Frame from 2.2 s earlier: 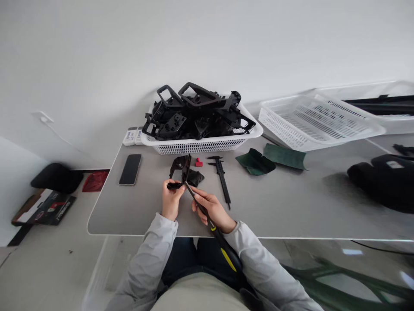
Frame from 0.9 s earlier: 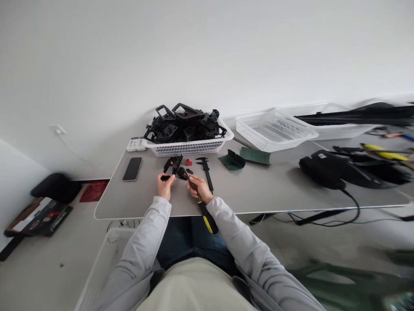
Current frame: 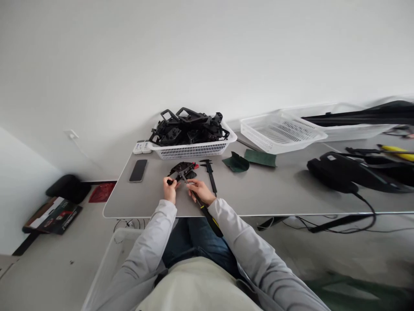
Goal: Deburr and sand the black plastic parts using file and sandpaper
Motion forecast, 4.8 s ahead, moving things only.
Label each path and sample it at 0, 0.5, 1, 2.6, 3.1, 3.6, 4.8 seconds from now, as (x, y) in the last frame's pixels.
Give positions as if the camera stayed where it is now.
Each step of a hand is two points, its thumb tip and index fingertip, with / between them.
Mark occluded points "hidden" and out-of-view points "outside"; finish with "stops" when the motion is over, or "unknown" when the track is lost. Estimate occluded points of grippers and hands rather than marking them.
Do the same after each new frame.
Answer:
black plastic frame part: (181, 170) (182, 172) (183, 171) (193, 167) (191, 169) (190, 171) (173, 175)
file with yellow-black handle: (202, 206) (200, 209) (200, 208) (210, 190) (208, 193) (210, 190) (213, 202)
left hand: (177, 179)/(170, 181) (179, 182)/(173, 182) (179, 182)/(173, 182) (182, 167)/(175, 156) (222, 235)/(240, 239) (219, 198)/(226, 207) (193, 176)/(194, 176)
right hand: (185, 185)/(184, 181) (183, 189)/(180, 186) (183, 189)/(181, 184) (206, 169)/(209, 175) (206, 171)/(208, 175) (206, 170)/(207, 173) (199, 184)/(198, 181)

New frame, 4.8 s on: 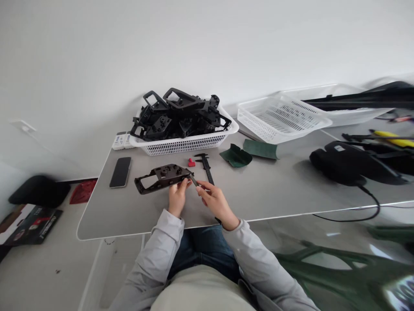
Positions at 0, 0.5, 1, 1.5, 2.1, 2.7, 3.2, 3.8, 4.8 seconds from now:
black plastic frame part: (163, 177) (163, 180) (162, 179) (172, 174) (173, 174) (165, 174) (163, 175) (175, 170) (173, 170)
file with yellow-black handle: (213, 208) (216, 209) (217, 208) (210, 207) (206, 212) (218, 204) (222, 206) (209, 216) (208, 221)
left hand: (187, 178)/(188, 177) (188, 180)/(187, 178) (187, 180)/(187, 177) (188, 181)/(190, 180) (184, 177)/(186, 180) (184, 178)/(183, 178) (186, 177)/(183, 178) (185, 178)/(180, 174) (188, 182)/(179, 181)

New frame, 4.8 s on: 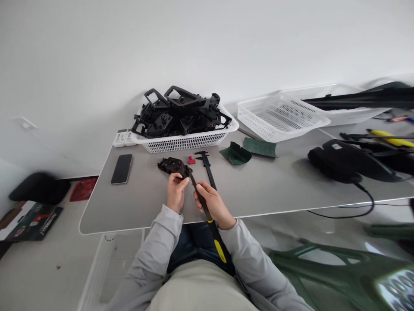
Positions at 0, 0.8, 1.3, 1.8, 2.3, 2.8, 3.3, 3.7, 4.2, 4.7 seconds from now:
black plastic frame part: (173, 167) (176, 166) (176, 165) (176, 166) (173, 167) (176, 166) (179, 167) (184, 170) (186, 170) (179, 173)
file with yellow-black handle: (208, 216) (207, 217) (209, 220) (211, 217) (209, 215) (210, 213) (210, 214) (210, 208) (205, 205) (207, 204)
left hand: (189, 179)/(180, 177) (185, 177)/(180, 178) (184, 176)/(180, 178) (185, 177)/(175, 176) (181, 176)/(171, 176) (177, 178)/(173, 177) (177, 177)/(173, 177) (181, 179)/(173, 176) (181, 185)/(177, 181) (175, 175)/(170, 170)
right hand: (196, 184)/(195, 185) (190, 187)/(191, 192) (191, 188)/(190, 192) (196, 186)/(191, 188) (193, 186)/(188, 186) (187, 190)/(184, 192) (187, 190)/(185, 194) (197, 175)/(196, 177) (192, 177)/(196, 179) (195, 170)/(190, 175)

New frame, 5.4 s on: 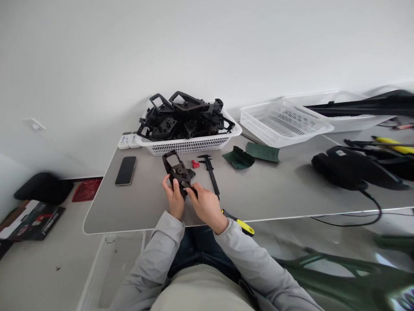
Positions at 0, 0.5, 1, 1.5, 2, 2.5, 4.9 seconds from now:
black plastic frame part: (178, 172) (178, 171) (179, 174) (179, 174) (178, 174) (178, 173) (184, 184)
file with yellow-black handle: (217, 209) (215, 212) (217, 211) (221, 207) (223, 208) (244, 193) (235, 178)
left hand: (174, 180)/(170, 176) (174, 179)/(170, 176) (176, 179)/(170, 176) (181, 179)/(171, 176) (181, 179)/(170, 176) (187, 181)/(170, 176) unknown
right hand: (188, 190)/(190, 191) (187, 191)/(188, 193) (198, 183)/(196, 189) (194, 188)/(193, 188) (191, 189)/(192, 190) (216, 167)/(216, 169) (186, 177)/(189, 173)

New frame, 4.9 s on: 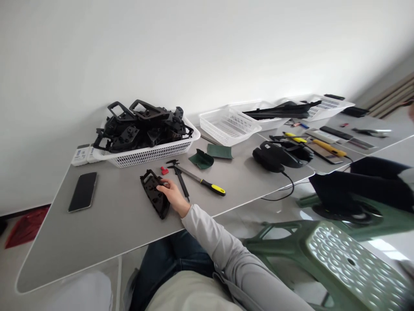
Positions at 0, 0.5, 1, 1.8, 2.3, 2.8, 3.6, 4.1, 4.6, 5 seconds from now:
black plastic frame part: (155, 194) (156, 192) (157, 187) (152, 191) (155, 191) (157, 198) (150, 207) (150, 213) stops
green-backed brown sandpaper: (201, 160) (201, 160) (201, 160) (197, 159) (193, 156) (167, 179) (160, 178) (162, 182) stops
right hand: (157, 186)/(159, 181) (158, 185)/(160, 180) (162, 178)/(163, 174) (194, 164)/(197, 152) (199, 155)/(200, 147) (167, 173)/(162, 171) (157, 175)/(158, 176) (158, 178)/(159, 179) stops

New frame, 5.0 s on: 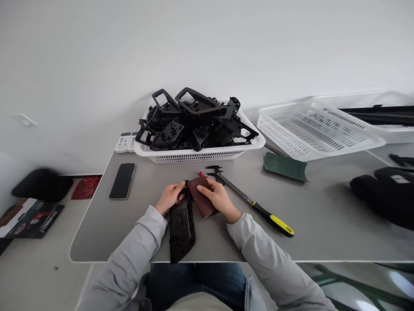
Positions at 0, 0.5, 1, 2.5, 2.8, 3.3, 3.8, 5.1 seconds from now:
green-backed brown sandpaper: (202, 197) (203, 197) (203, 195) (201, 187) (200, 188) (199, 190) (197, 190) (196, 191)
left hand: (187, 180)/(182, 195) (188, 182)/(182, 196) (187, 185)/(181, 195) (196, 202)/(195, 199) (193, 201)/(194, 197) (194, 189)/(185, 196) (188, 193)/(191, 197) (188, 189)/(192, 196)
right hand: (196, 186)/(195, 185) (197, 187)/(196, 186) (198, 185)/(197, 183) (200, 189)/(198, 196) (201, 188)/(198, 195) (203, 185)/(200, 191) (202, 187)/(197, 192) (198, 188)/(193, 193)

